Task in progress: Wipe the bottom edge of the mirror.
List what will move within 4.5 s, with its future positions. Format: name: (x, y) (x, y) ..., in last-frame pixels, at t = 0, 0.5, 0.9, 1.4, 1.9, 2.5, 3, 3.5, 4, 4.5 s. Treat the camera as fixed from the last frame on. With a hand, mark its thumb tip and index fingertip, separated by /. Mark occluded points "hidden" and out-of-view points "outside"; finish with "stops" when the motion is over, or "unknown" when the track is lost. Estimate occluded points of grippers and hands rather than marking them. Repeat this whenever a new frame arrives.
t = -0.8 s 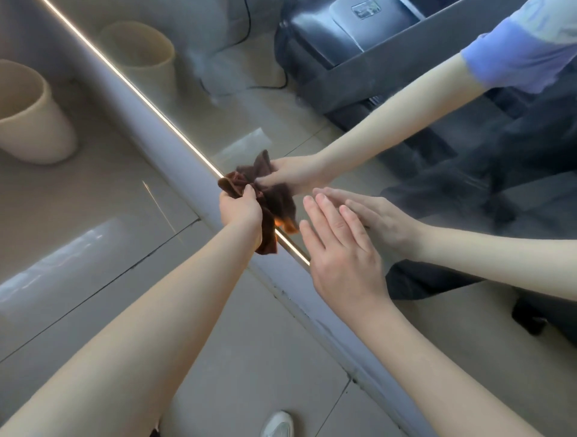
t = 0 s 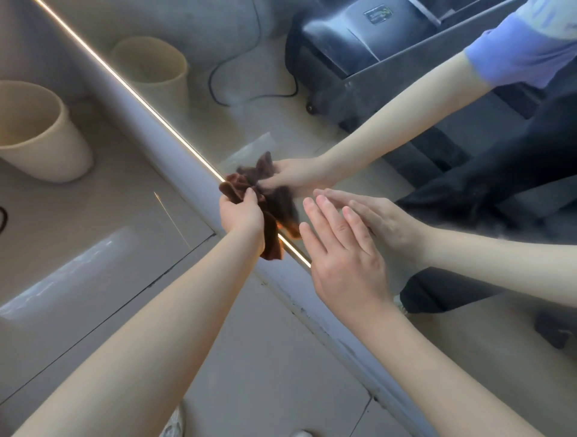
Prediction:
brown cleaning cloth: (257, 211) (223, 174) (211, 164) (202, 160) (177, 133) (127, 79) (113, 74) (82, 30) (78, 28) (75, 32)
left hand: (248, 190)/(243, 191) (223, 170)/(219, 166) (209, 160)/(206, 159) (198, 154)/(198, 154) (175, 129)/(175, 127) (126, 76)/(125, 75) (111, 67)/(110, 66) (81, 27)/(81, 28) (76, 22)/(74, 22) (67, 19)/(69, 24)
right hand: (322, 233)/(310, 208) (275, 194)/(268, 173) (240, 150)/(235, 131) (219, 138)/(214, 118) (187, 110)/(182, 95) (136, 52)/(136, 43) (117, 39)/(117, 30) (86, 11)/(92, 7) outside outside

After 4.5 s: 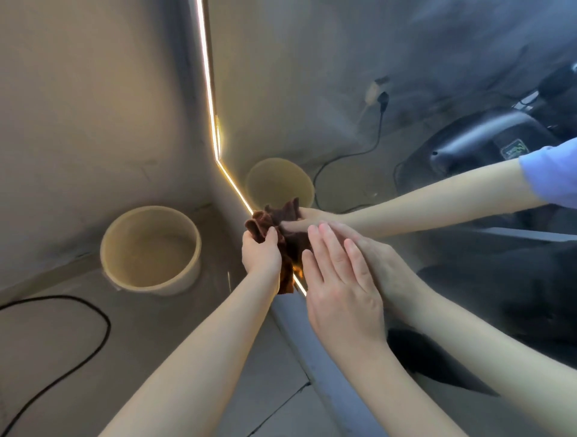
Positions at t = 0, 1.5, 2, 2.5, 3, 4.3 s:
brown cleaning cloth: (270, 237) (231, 181) (222, 160) (211, 133) (26, 18) outside
left hand: (269, 228)/(264, 224) (227, 171)/(224, 175) (218, 148)/(214, 154) (207, 109)/(208, 114) outside unknown
right hand: (321, 265)/(316, 239) (273, 202)/(269, 181) (261, 192)/(261, 180) (238, 190)/(234, 161) outside unknown

